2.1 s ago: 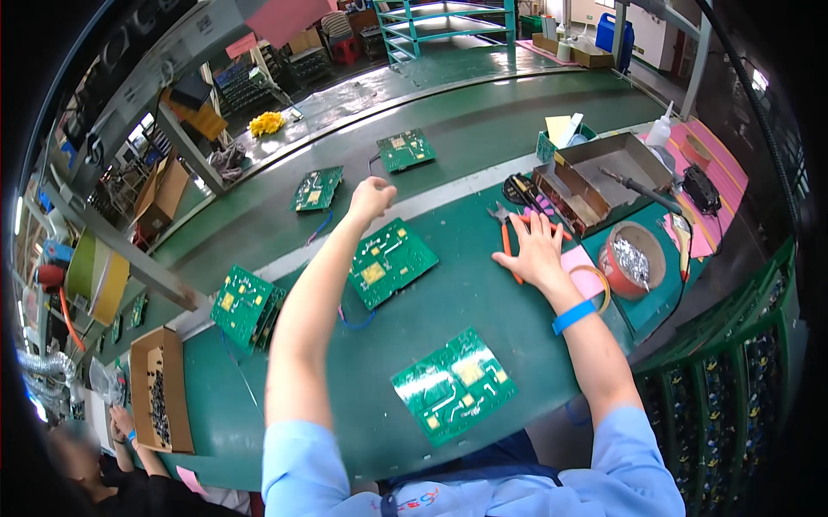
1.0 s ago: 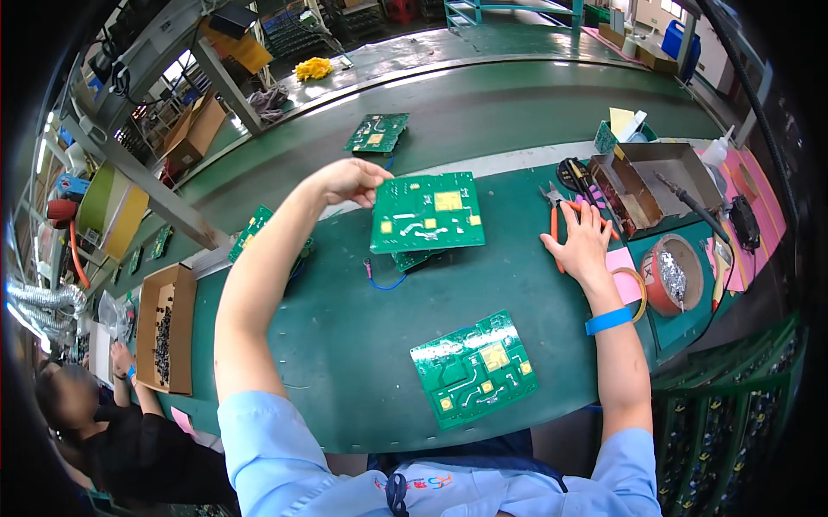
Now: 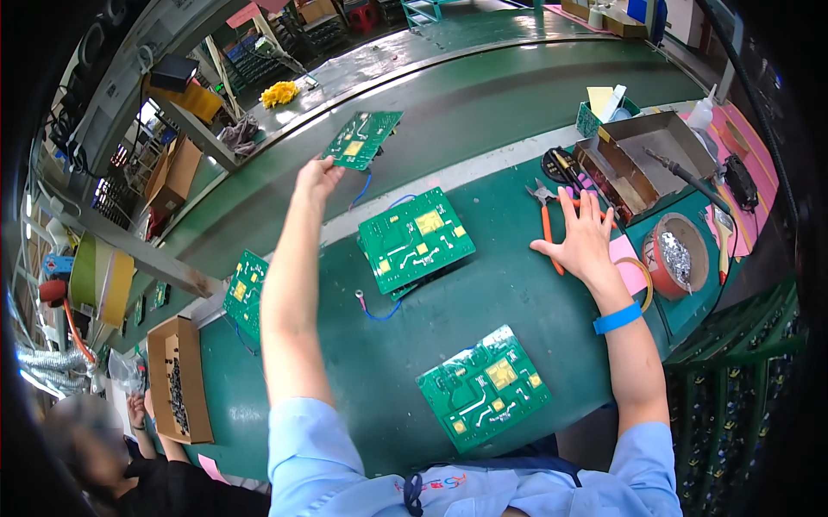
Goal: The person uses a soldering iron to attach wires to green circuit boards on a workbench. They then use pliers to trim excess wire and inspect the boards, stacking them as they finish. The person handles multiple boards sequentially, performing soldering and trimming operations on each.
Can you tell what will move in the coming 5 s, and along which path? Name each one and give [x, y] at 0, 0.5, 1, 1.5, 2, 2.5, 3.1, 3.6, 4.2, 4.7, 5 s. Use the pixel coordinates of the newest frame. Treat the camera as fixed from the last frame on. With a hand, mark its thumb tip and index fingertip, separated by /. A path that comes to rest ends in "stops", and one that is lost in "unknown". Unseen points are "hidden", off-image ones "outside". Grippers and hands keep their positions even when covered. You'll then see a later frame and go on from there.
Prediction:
green circuit board: [484, 388] [484, 388] [484, 383] [463, 406] [434, 370] [439, 372] [439, 365] [437, 362] [420, 365] [455, 407] [456, 418]
green circuit board with blue wire: [361, 140] [409, 227] stops
orange-handled cutting pliers: [551, 207] [551, 207] [571, 169] [541, 206] [453, 333] [442, 345] [587, 200] [530, 214] [521, 223] [533, 234] [537, 237]
left hand: [329, 159]/[324, 153] [348, 222]/[333, 201] [467, 337]/[466, 333] [437, 364]/[443, 360] [387, 358]/[404, 346] [389, 360]/[402, 351] [389, 358]/[403, 349] [387, 356]/[402, 347] [385, 371]/[385, 341] [484, 455]/[492, 426] [350, 251]/[345, 243]
right hand: [539, 244]/[565, 190] [540, 239]/[562, 184] [566, 194]/[582, 163] [536, 232]/[547, 193] [498, 316]/[469, 294] [485, 320]/[459, 310] [564, 210]/[559, 188] [519, 233]/[543, 202] [515, 244]/[524, 218] [528, 250]/[539, 221] [475, 227]/[481, 205]

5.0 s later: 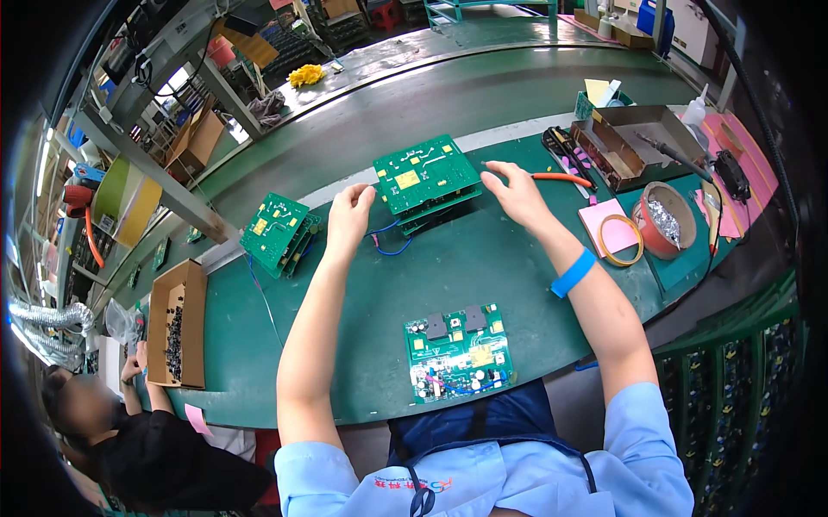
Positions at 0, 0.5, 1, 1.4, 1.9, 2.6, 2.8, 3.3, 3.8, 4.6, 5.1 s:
green circuit board with blue wire: [426, 172] [410, 182] [345, 178] [363, 188] [376, 189] [420, 199] [425, 201] [447, 219] [448, 220] [453, 324] [455, 352]
orange-handled cutting pliers: [536, 178] [536, 178] [534, 180] [453, 224] [450, 240] [552, 180] stops
left hand: [375, 190]/[369, 186] [370, 205]/[377, 194] [343, 212]/[347, 194] [379, 229]/[374, 209] [389, 237]/[380, 216] [387, 236]/[395, 215] [389, 238]/[397, 217] [409, 249]/[419, 229] [413, 250]/[423, 231] [397, 333]/[412, 317] [406, 362]/[421, 348]
right hand: [485, 179]/[491, 166] [490, 185]/[496, 156] [548, 196]/[556, 163] [483, 250]/[477, 210] [481, 264]/[471, 235] [540, 198]/[551, 172] [519, 198]/[513, 187] [512, 213]/[491, 214] [512, 214]/[491, 216] [502, 289]/[496, 288] [505, 316]/[501, 316]

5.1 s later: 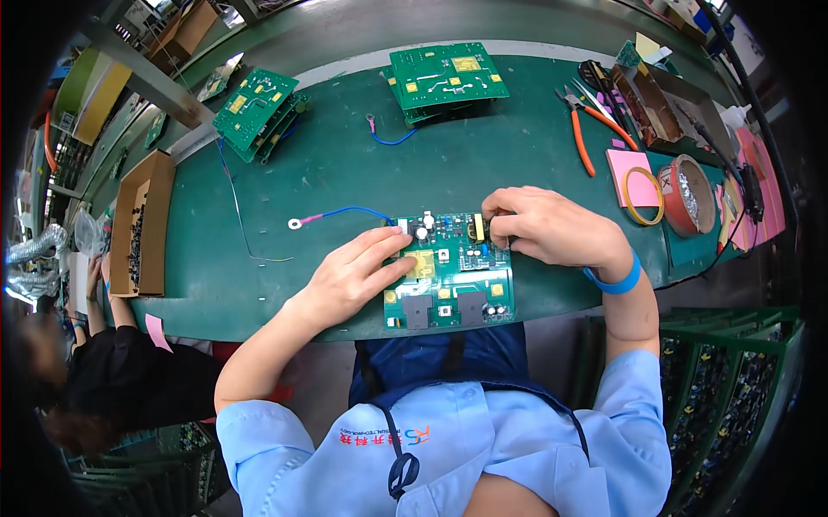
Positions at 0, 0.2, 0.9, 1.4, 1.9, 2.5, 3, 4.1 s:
green circuit board with blue wire: [448, 74] [448, 74] [449, 77] [454, 48] [480, 125] [476, 134] stops
left hand: [387, 274]/[409, 259] [364, 264]/[386, 254] [410, 81]/[396, 89] [410, 32]/[411, 39] [424, 123]/[425, 129] [417, 136]/[427, 140] [414, 133]/[425, 140] [417, 141]/[422, 141]
right hand: [513, 239]/[510, 239] [519, 219]/[510, 212] [513, 146]/[509, 124] [523, 129]/[520, 112] [552, 112]/[526, 95] [542, 124]/[523, 101] [543, 124]/[524, 100] [533, 125]/[515, 103]

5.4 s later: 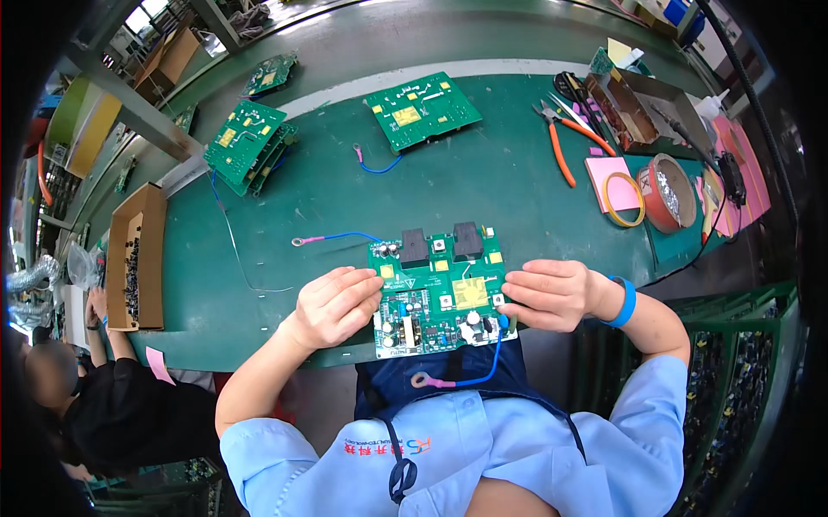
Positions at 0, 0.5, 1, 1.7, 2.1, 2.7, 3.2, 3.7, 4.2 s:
green circuit board with blue wire: [422, 111] [422, 111] [428, 103] [457, 97] [471, 110] [428, 114] [401, 101] [388, 103] [392, 106]
orange-handled cutting pliers: [560, 128] [560, 128] [560, 128] [560, 128] [560, 128] [560, 128] [564, 125] [474, 134] [461, 148]
left hand: [374, 300]/[377, 294] [377, 152]/[366, 136] [390, 148]/[387, 141] [399, 144]/[397, 139] [397, 142]/[407, 146] [384, 133]/[405, 130] [374, 127]/[389, 124] [375, 130]/[390, 128] [380, 133]/[394, 132]
right hand: [521, 306]/[509, 302] [503, 124]/[501, 100] [474, 118]/[473, 110] [532, 80]/[502, 80] [523, 89]/[501, 89] [532, 121]/[552, 89] [560, 140]/[574, 116] [508, 155]/[502, 121] [497, 163]/[489, 135]

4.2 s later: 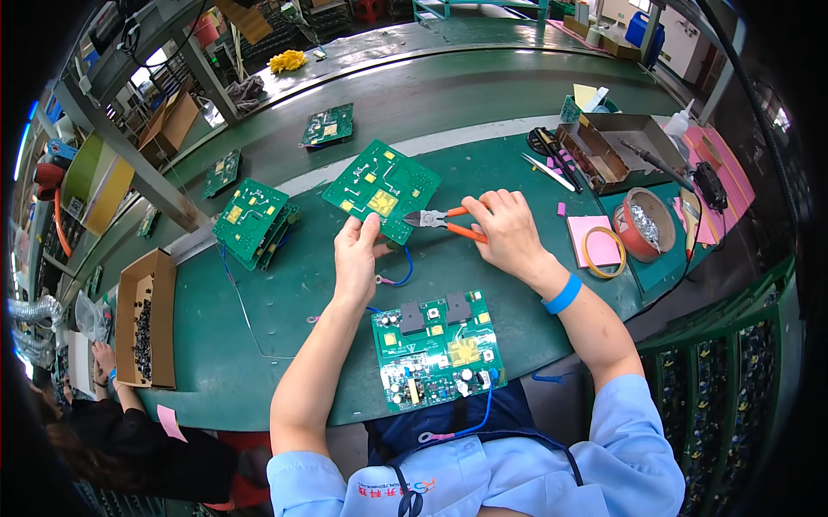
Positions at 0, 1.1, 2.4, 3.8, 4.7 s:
green circuit board with blue wire: [382, 190] [415, 189] [444, 343] [446, 316] [399, 205]
orange-handled cutting pliers: [446, 221] [537, 184] stops
soldering iron: [659, 164] [659, 164] [659, 164] [659, 164] [640, 156]
left hand: [373, 213]/[386, 211] [387, 219]/[401, 211] [373, 345]/[392, 326] [416, 270]/[412, 273] [362, 201]/[373, 198]
right hand: [480, 229]/[470, 205] [499, 191]/[496, 186] [471, 270]/[456, 263] [539, 190]/[522, 185] [648, 152]/[639, 145]

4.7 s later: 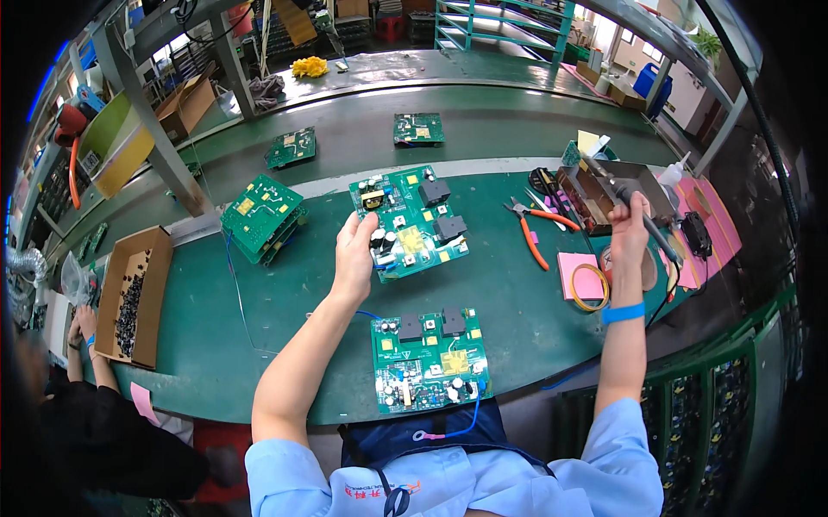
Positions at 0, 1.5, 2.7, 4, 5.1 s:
green circuit board with blue wire: [409, 221] [410, 227] [418, 324] [439, 356] [439, 356]
soldering iron: [630, 200] [586, 249] [641, 221] stops
green circuit board: [418, 128] [418, 128] [418, 128] [479, 126] [461, 129]
green circuit board with blue wire: [292, 146] [292, 146] [292, 146] [292, 146] [385, 134]
left hand: [374, 213]/[384, 212] [369, 219]/[377, 217] [407, 266]/[409, 253] [426, 332]/[457, 294] [352, 159]/[355, 156]
right hand: [638, 198]/[630, 191] [572, 233]/[583, 229] [489, 330]/[467, 280] [495, 134]/[508, 125] [501, 148]/[491, 145]

